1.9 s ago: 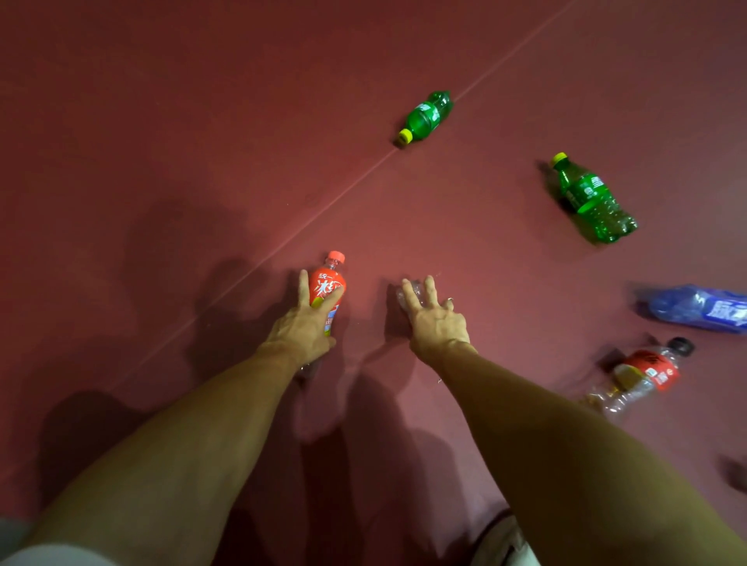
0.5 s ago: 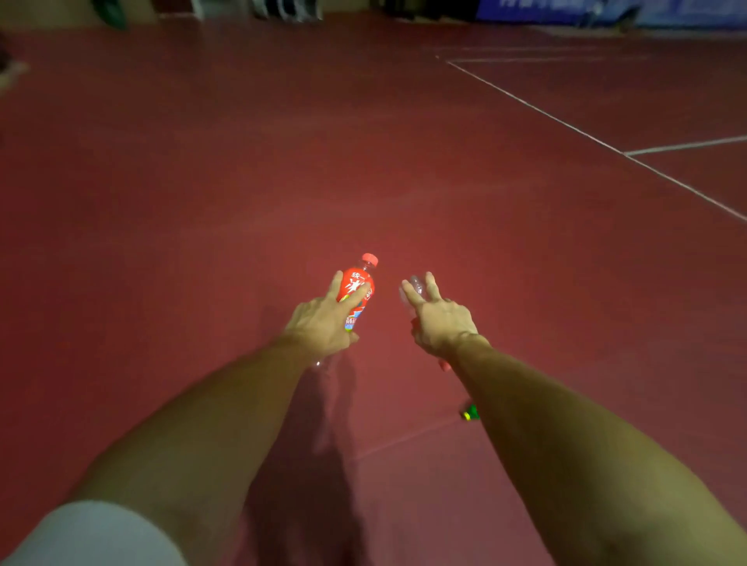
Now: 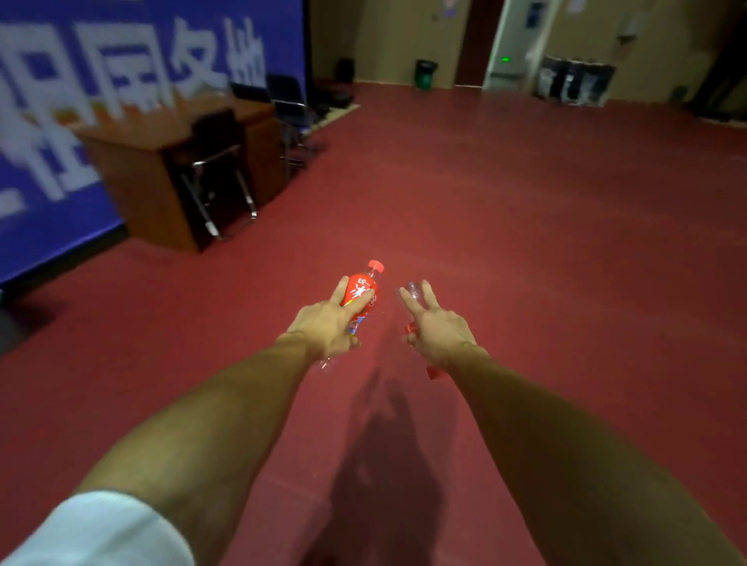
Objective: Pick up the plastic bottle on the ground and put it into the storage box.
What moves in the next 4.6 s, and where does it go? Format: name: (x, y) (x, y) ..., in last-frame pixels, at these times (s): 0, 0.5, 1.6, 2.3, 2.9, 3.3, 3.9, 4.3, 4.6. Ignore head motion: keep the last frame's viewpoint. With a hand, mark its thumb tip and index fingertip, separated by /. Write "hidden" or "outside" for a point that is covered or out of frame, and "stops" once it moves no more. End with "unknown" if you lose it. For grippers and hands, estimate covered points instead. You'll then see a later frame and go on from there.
red-labeled iced tea bottle: (354, 308) (98, 263) outside outside outside outside outside stops
clear cola bottle with red cap: (420, 327) (157, 245) outside outside outside outside outside stops
left hand: (358, 339)/(368, 285) (102, 272)/(94, 227) outside outside outside outside outside outside outside
right hand: (409, 330)/(403, 285) (146, 252)/(133, 215) outside outside outside outside outside outside outside

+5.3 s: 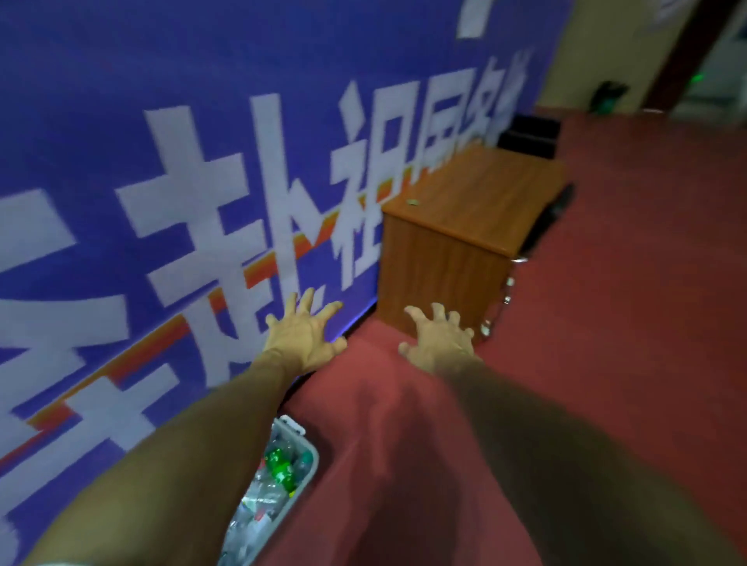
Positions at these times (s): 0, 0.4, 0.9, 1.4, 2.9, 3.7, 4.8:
left hand: (344, 340)/(338, 299) (672, 448)/(675, 394) unknown
right hand: (400, 345)/(407, 308) outside unknown

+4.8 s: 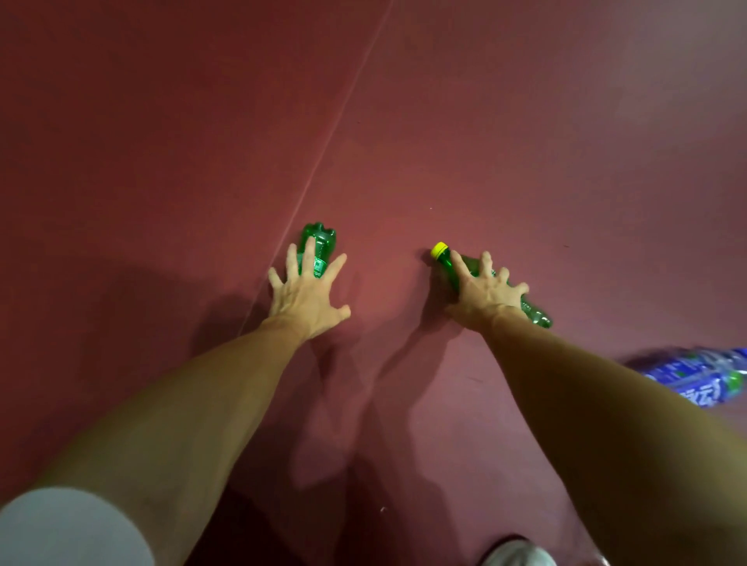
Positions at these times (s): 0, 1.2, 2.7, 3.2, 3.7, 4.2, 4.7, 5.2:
short green bottle with yellow cap: (314, 259) (329, 272) hidden hidden hidden hidden hidden hidden
tall green bottle with yellow cap: (490, 286) (414, 306) hidden hidden hidden hidden hidden hidden
right hand: (450, 305)/(454, 250) (403, 322)/(401, 264) unknown

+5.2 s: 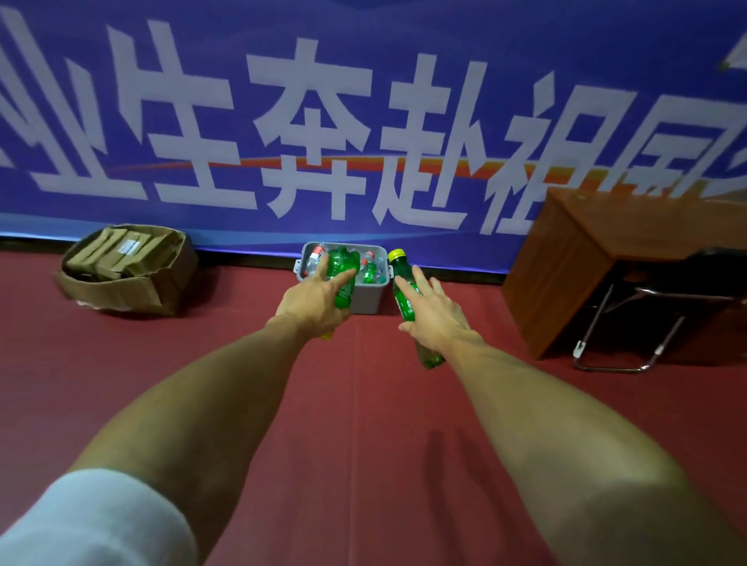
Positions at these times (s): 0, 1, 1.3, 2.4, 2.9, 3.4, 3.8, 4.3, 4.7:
short green bottle with yellow cap: (340, 286) (318, 182) (316, 185) (331, 259) (329, 257) (329, 258) (329, 258) (329, 258) hidden
tall green bottle with yellow cap: (414, 309) (359, 183) (351, 186) (356, 259) (352, 253) (355, 252) (355, 252) (355, 252) hidden
left hand: (350, 309)/(354, 267) (325, 182)/(325, 164) (319, 182)/(323, 170) (338, 261)/(331, 246) (336, 247)/(330, 237) (319, 163)/(312, 154) (292, 136)/(280, 124) (198, 154)/(174, 146) (15, 264)/outside
right hand: (404, 325)/(400, 273) (354, 185)/(352, 162) (342, 185)/(344, 167) (351, 259)/(351, 244) (348, 247)/(352, 236) (335, 162)/(336, 153) (312, 134)/(311, 127) (217, 144)/(206, 140) (46, 241)/(10, 235)

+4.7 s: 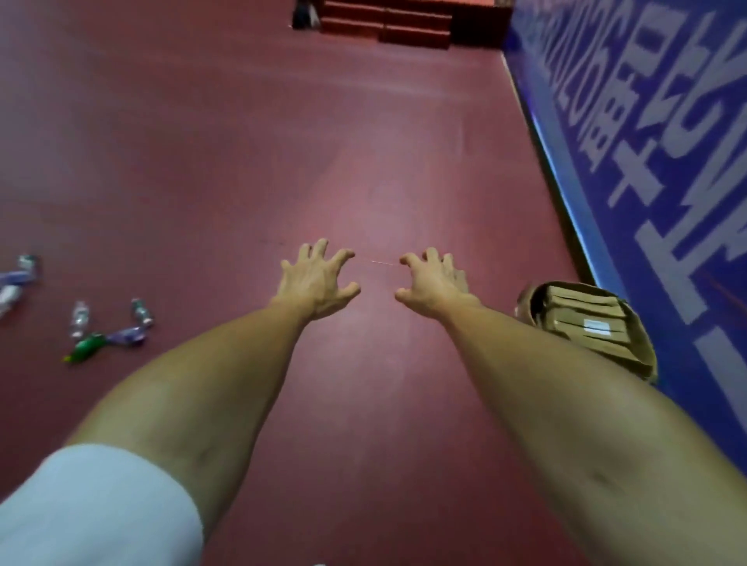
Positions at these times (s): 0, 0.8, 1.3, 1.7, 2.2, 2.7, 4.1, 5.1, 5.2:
left hand: (354, 283)/(349, 251) (79, 202)/(51, 185) outside outside outside (30, 291)/(5, 288) (122, 333)/(98, 336) (118, 345)/(104, 335) (119, 344)/(105, 336)
right hand: (399, 290)/(404, 262) (127, 190)/(114, 171) (31, 183)/(6, 165) outside outside (49, 285)/(24, 281) (124, 317)/(103, 318) (133, 321)/(108, 318) (132, 321)/(106, 318)

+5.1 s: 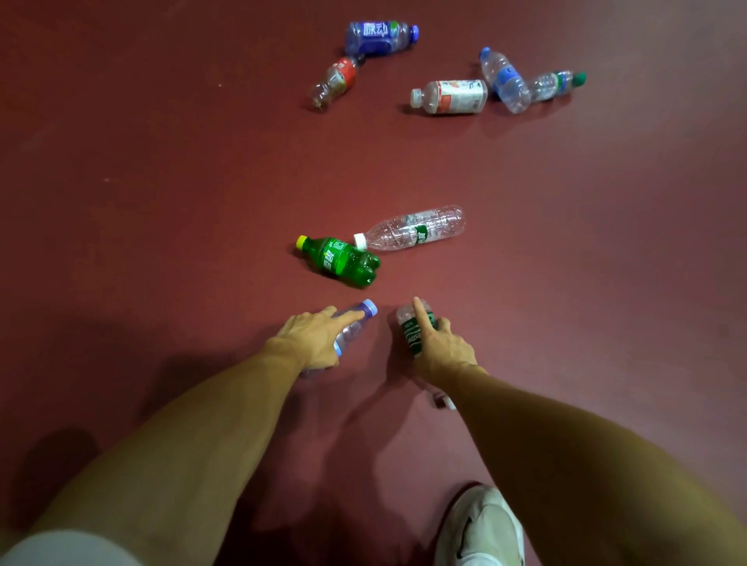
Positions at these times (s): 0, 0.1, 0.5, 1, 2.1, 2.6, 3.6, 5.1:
clear bluish bottle with blue cap: (338, 340) (338, 339) (343, 316) hidden hidden hidden hidden hidden
clear bottle with dark green label and white cap: (424, 349) (422, 347) (462, 311) hidden hidden hidden hidden hidden
left hand: (330, 356)/(362, 308) (332, 357)/(361, 309) (344, 336)/(359, 284) outside unknown
right hand: (415, 360)/(418, 296) (414, 359)/(416, 293) (452, 312)/(437, 253) outside unknown

